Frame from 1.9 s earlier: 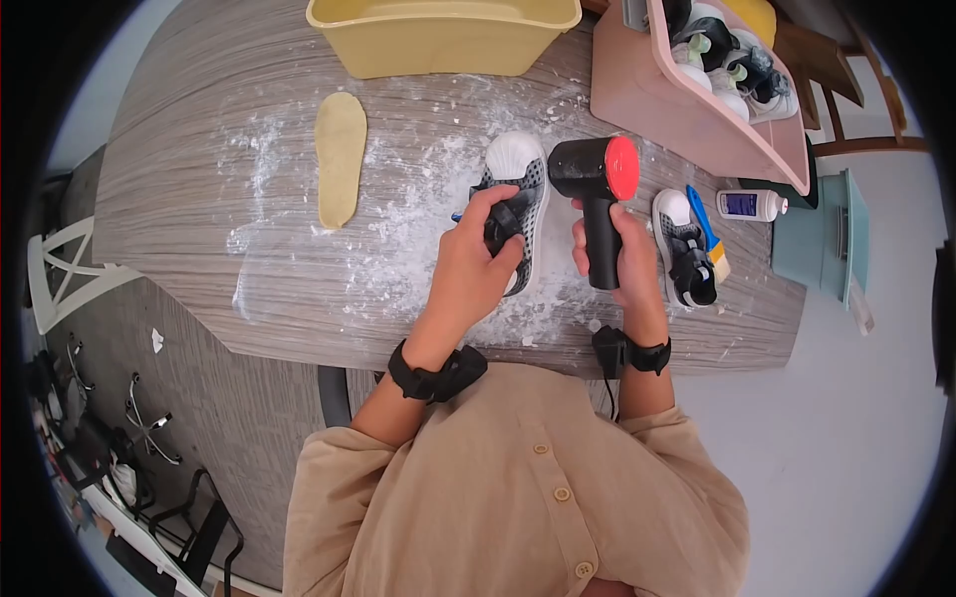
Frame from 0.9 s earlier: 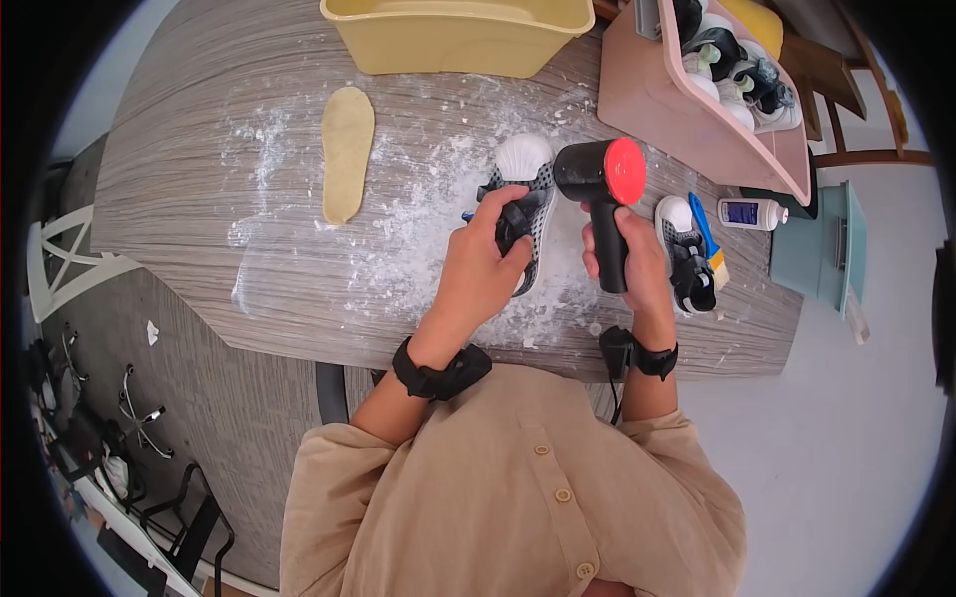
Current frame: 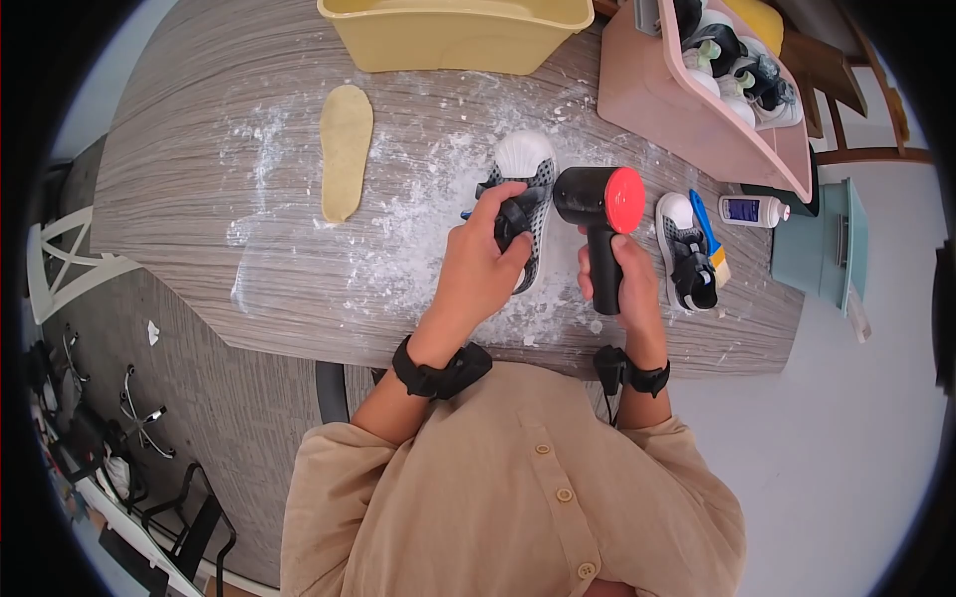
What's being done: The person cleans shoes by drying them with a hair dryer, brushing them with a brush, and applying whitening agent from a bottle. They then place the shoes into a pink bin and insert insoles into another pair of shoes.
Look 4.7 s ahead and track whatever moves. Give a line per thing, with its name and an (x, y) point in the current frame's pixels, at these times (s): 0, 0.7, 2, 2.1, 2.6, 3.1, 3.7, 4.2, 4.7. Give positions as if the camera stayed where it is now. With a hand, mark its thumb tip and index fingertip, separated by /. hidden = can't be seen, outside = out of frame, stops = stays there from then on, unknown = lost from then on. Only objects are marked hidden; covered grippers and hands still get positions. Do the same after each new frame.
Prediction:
black and red hair dryer: (600, 218) (596, 234) (598, 235) (597, 236) (594, 250) (591, 257) (590, 267) (590, 280) (588, 293)
right hand: (620, 233)/(581, 231) (616, 248)/(582, 249) (617, 251)/(581, 247) (617, 251)/(581, 247) (612, 263)/(577, 260) (608, 272)/(581, 278) (607, 282)/(582, 293) (608, 294)/(584, 311) (607, 306)/(583, 323)

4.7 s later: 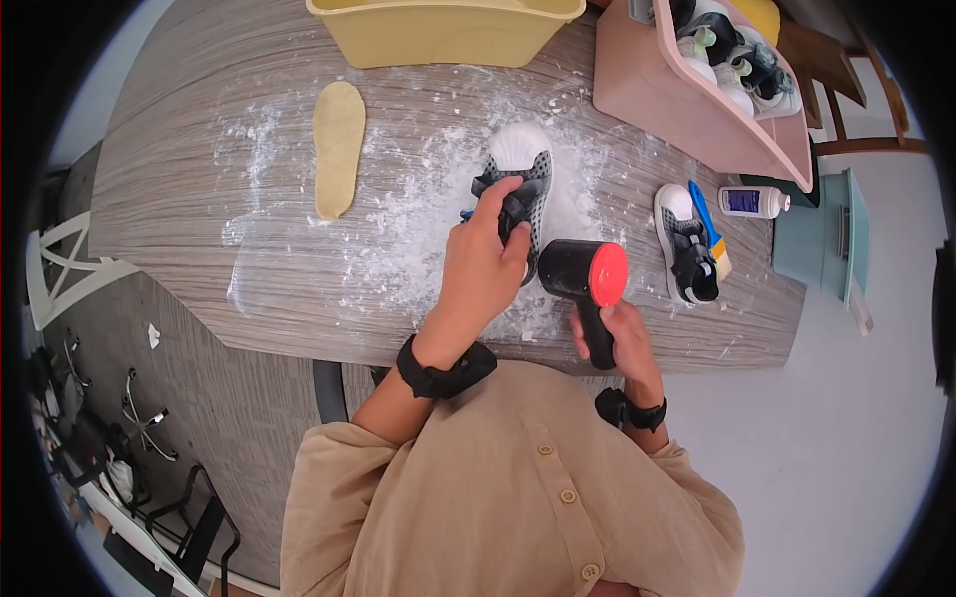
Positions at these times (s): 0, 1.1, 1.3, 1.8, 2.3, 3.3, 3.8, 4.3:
black and red hair dryer: (586, 287) (613, 294) (600, 295) (588, 303) (590, 297) (596, 273) stops
black and gray sneaker with white toe: (514, 200) (505, 208) (512, 214) (524, 213) stops
left hand: (520, 228)/(514, 186) (502, 231)/(493, 185) (504, 236)/(496, 192) (510, 235)/(505, 196) (515, 237)/(513, 199) stops
right hand: (605, 299)/(581, 317) (638, 308)/(599, 312) (622, 314)/(592, 319) (602, 321)/(586, 331) (608, 312)/(587, 324) (616, 289)/(586, 301) (610, 291)/(584, 306) (607, 284)/(582, 296)

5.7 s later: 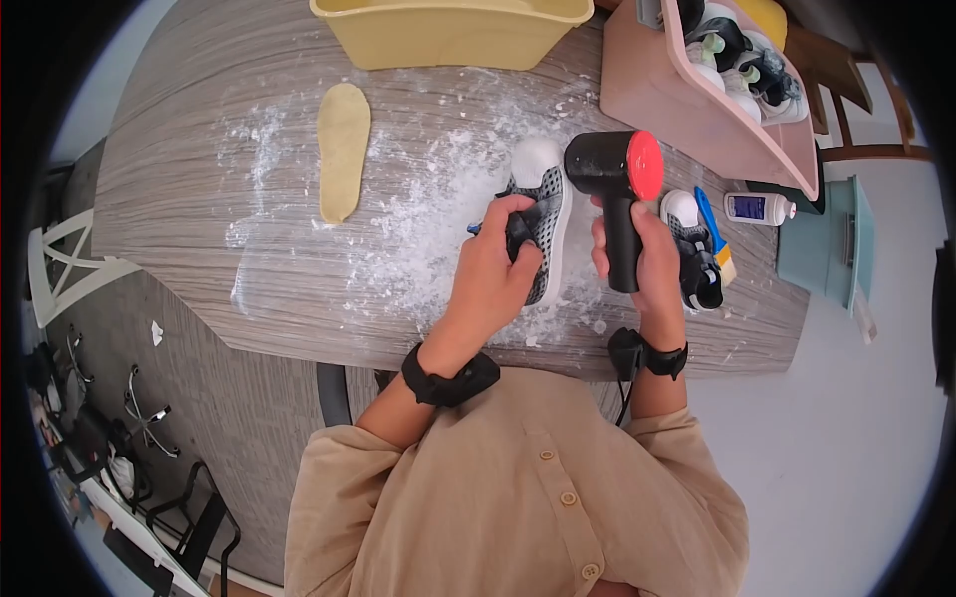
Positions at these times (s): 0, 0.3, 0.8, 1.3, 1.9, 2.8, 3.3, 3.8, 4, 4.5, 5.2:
black and red hair dryer: (615, 185) (613, 159) (595, 126) (576, 110) (600, 123) (591, 116) (611, 139) (616, 173) (617, 183) (617, 212) (605, 242)
right hand: (640, 199)/(595, 204) (640, 169)/(598, 184) (619, 113)/(599, 154) (593, 91)/(588, 136) (620, 110)/(616, 154) (615, 105)/(605, 148) (639, 133)/(618, 171) (643, 180)/(630, 215) (643, 194)/(623, 224) (642, 225)/(613, 248) (624, 259)/(596, 269)

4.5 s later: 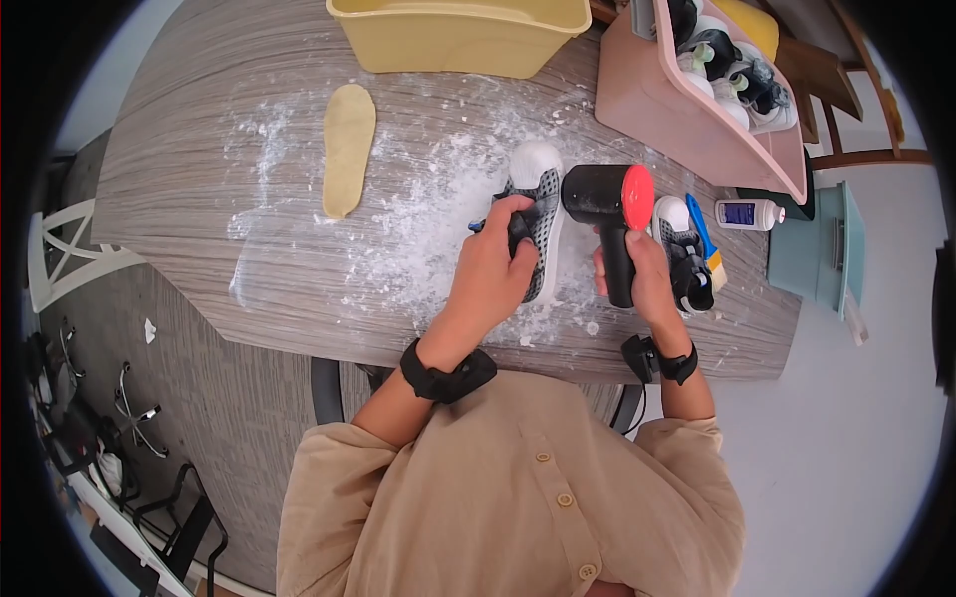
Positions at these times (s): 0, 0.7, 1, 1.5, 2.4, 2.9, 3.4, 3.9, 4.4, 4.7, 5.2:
black and red hair dryer: (609, 213) (598, 242) (612, 232) (606, 240) (603, 281) (606, 239) (598, 270) (600, 264) (597, 283) (593, 303) (611, 276)
left hand: (524, 242)/(524, 206) (525, 243)/(525, 207) (525, 244)/(524, 206) (523, 245)/(522, 208) (525, 243)/(521, 205) (523, 246)/(519, 208) (529, 247)/(524, 204) (533, 250)/(526, 207) (537, 257)/(528, 209) (538, 266)/(529, 208) (546, 288)/(547, 214)
right hand: (634, 225)/(605, 248) (616, 257)/(589, 269) (628, 252)/(600, 266) (624, 256)/(594, 261) (620, 295)/(596, 300) (618, 256)/(595, 261) (614, 284)/(593, 289) (611, 280)/(593, 282) (613, 297)/(596, 306) (609, 319)/(595, 327) (629, 291)/(604, 300)

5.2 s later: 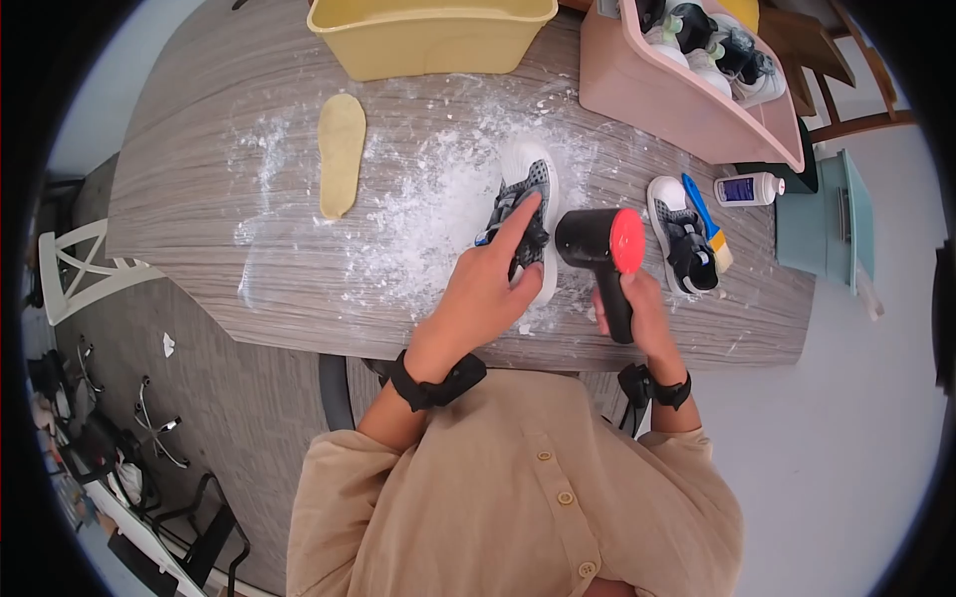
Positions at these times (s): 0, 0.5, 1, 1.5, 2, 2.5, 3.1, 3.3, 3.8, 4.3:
black and red hair dryer: (603, 257) (592, 263) (577, 266) (594, 236) (593, 222) (568, 189) (552, 197) (549, 195) (554, 204) (570, 210)
black and gray sneaker with white toe: (523, 218) (497, 186) (486, 195) (472, 217) (466, 230) (479, 224) stops
left hand: (533, 270)/(528, 196) (525, 248)/(528, 191) (524, 252)/(518, 192) (522, 248)/(529, 212) (493, 256)/(508, 231) stops
right hand: (622, 270)/(599, 282) (615, 271)/(594, 292) (602, 274)/(571, 292) (618, 241)/(580, 255) (619, 225)/(576, 240) (590, 191)/(580, 224) (575, 191)/(576, 234) (572, 188)/(573, 230) (577, 196)/(577, 237) (592, 206)/(596, 250)

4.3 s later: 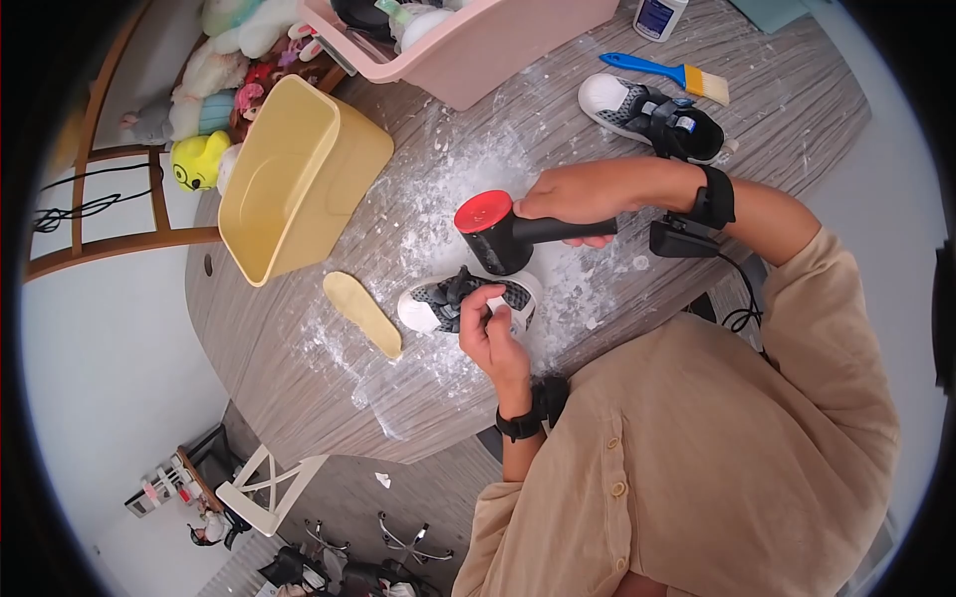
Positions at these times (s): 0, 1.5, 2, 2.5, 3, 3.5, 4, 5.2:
black and red hair dryer: (512, 231) (520, 232) (505, 236) (519, 229) (529, 226) (520, 221) (513, 218) (542, 217)
black and gray sneaker with white toe: (468, 303) (467, 304) (467, 303) (465, 298) (465, 292) (469, 292) (467, 290) (463, 282)
left hand: (500, 313)/(497, 289) (493, 313)/(488, 289) (493, 315)/(487, 289) (489, 298)/(484, 277) (487, 290)/(487, 266) (486, 289)/(486, 264) (487, 281)/(487, 261) (508, 278)/(484, 250)
right hand: (526, 207)/(566, 237) (537, 210)/(571, 245) (521, 213)/(555, 243) (537, 209)/(577, 238) (548, 206)/(583, 235) (533, 198)/(569, 232) (528, 196)/(560, 229) (561, 199)/(586, 239)

